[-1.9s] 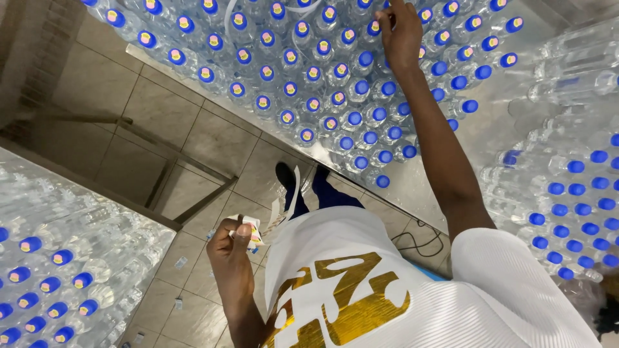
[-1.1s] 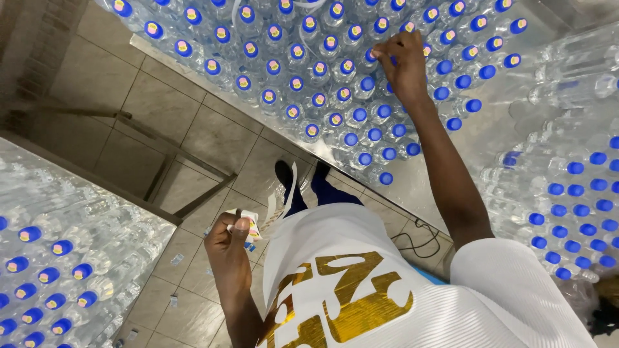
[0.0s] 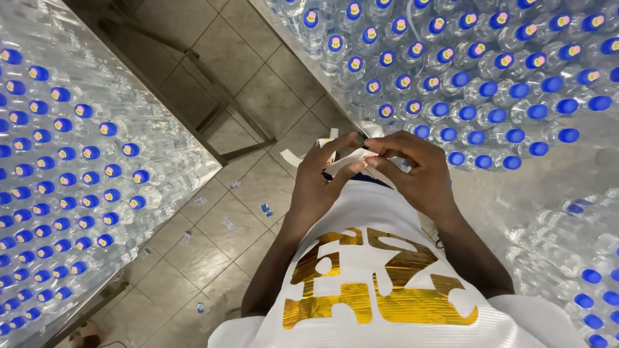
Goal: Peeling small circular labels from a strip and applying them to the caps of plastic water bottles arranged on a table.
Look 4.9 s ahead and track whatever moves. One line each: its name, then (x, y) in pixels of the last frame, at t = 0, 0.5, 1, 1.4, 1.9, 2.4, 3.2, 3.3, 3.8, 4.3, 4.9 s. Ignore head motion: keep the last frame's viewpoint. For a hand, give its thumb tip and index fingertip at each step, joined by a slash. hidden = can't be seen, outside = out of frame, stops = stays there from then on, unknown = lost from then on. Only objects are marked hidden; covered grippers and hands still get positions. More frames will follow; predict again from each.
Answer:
white strip of round labels: (354, 159) (360, 151) (385, 151) (398, 153) (397, 153) (400, 154) (401, 155) (406, 153) (381, 155) (366, 153) (367, 154)
small round pink and yellow label: hidden hidden hidden hidden (420, 138) (430, 137) (451, 124) (451, 125) outside outside hidden
small round pink and yellow label: hidden hidden hidden hidden hidden hidden (428, 148) (428, 148) (611, 107) outside hidden
left hand: (362, 163)/(355, 138) (379, 154)/(375, 149) (394, 155)/(381, 150) (394, 153)/(394, 143) (398, 149)/(389, 146) (404, 154)/(403, 146) (407, 165)/(405, 147) (405, 165)/(400, 153) (384, 159)/(369, 169) (368, 156)/(355, 170) (369, 156)/(359, 170)
right hand: (367, 161)/(369, 143) (383, 154)/(387, 145) (395, 160)/(407, 143) (408, 148)/(433, 124) (408, 153)/(447, 121) (420, 149)/(459, 122) (421, 158)/(464, 127) (421, 156)/(464, 127) (590, 110)/outside (610, 98)/outside (613, 99)/outside

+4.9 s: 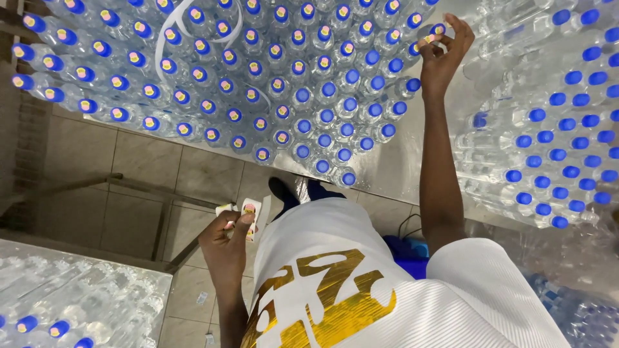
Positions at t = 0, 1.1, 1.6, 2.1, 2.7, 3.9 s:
right hand: (423, 42)/(444, 16) (371, 49)/(383, 23) (402, 46)/(413, 29) (396, 58)/(408, 39) (401, 52)/(408, 39) (409, 80)/(406, 77)

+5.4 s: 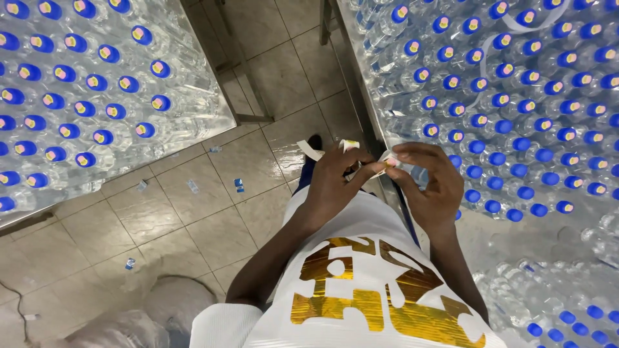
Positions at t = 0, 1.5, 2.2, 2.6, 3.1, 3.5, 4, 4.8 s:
white strip of round labels: (381, 164) (413, 173) (424, 184) (417, 184) (381, 180) (377, 175) (385, 171) (388, 168)
small round pink and yellow label: hidden hidden (483, 158) (483, 155) (550, 113) (540, 107) (552, 110) hidden
left hand: (382, 165)/(375, 161) (411, 174)/(405, 169) (416, 189)/(418, 181) (422, 193)/(404, 186) (385, 182)/(370, 190) (380, 176)/(367, 185) (388, 172)/(374, 181) (392, 169)/(376, 179)
right hand: (387, 166)/(401, 157) (427, 179)/(464, 161) (434, 185)/(484, 167) (450, 191)/(497, 164) (516, 126)/(552, 115) (518, 119)/(541, 110) (523, 115)/(549, 110) (536, 145)/(561, 134)

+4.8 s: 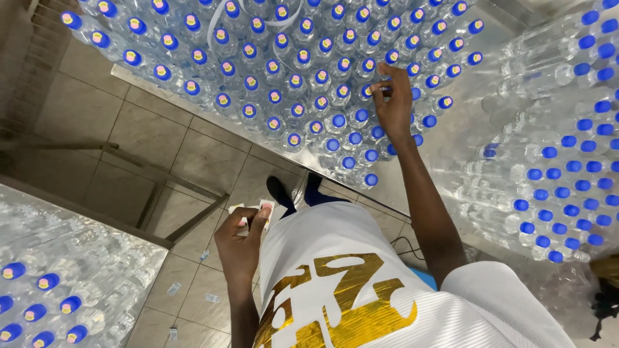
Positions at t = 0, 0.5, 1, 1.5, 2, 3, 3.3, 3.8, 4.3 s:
white strip of round labels: (265, 210) (270, 208) (272, 206) (271, 203) (271, 201) (266, 203) (268, 203) (273, 199) (284, 192)
left hand: (267, 208)/(265, 224) (271, 206)/(270, 219) (275, 203)/(273, 219) (274, 201)/(272, 216) (273, 201)/(271, 215) (267, 202)/(266, 217) (270, 201)/(269, 215) (275, 197)/(273, 211) (284, 193)/(280, 203)
right hand: (375, 86)/(380, 67) (369, 84)/(386, 61) (400, 78)/(412, 62) (398, 81)/(410, 65) (398, 80)/(409, 66) (393, 77)/(413, 53) (396, 73)/(409, 53) (419, 91)/(422, 92) (412, 92)/(418, 86)

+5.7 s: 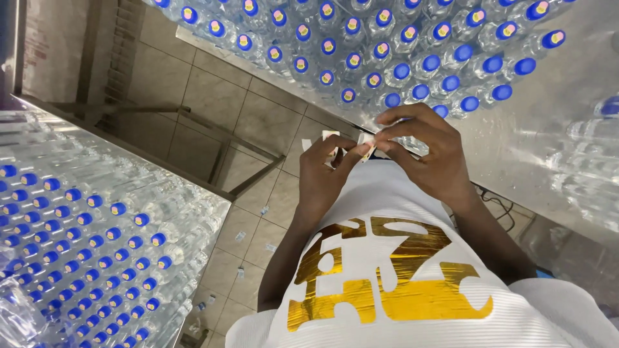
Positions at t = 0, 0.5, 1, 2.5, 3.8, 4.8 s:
white strip of round labels: (365, 146) (373, 139) (375, 138) (378, 141) (391, 142) (382, 144)
left hand: (369, 146)/(361, 149) (373, 144)/(370, 133) (375, 139)/(371, 134) (385, 141)/(376, 142) (398, 143)/(383, 147) (386, 140)/(376, 153)
right hand: (377, 143)/(377, 134) (381, 141)/(388, 115) (384, 135)/(390, 112) (395, 131)/(409, 98) (456, 123)/(489, 83) (541, 55)/(560, 34)

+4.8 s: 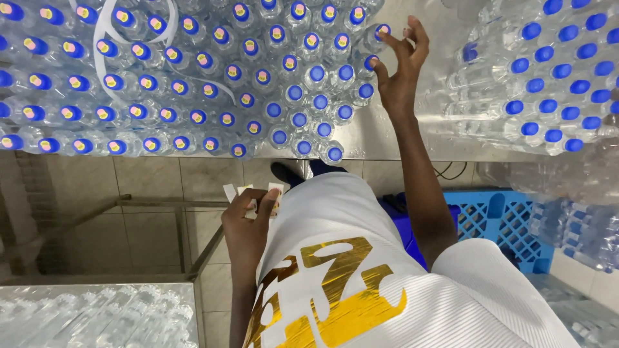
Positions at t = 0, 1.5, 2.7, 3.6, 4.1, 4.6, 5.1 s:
white strip of round labels: (275, 195) (267, 205) (260, 209) stops
left hand: (275, 192)/(275, 205) (268, 200)/(267, 214) (259, 205)/(262, 216) (257, 209)/(261, 220) (253, 211)/(259, 220) (255, 210)/(260, 216) (255, 208)/(258, 222)
right hand: (371, 60)/(379, 36) (343, 67)/(355, 32) (315, 71)/(316, 48) (315, 70)/(314, 47) (311, 68)/(316, 59) (292, 92)/(295, 86) (287, 84)/(292, 84)

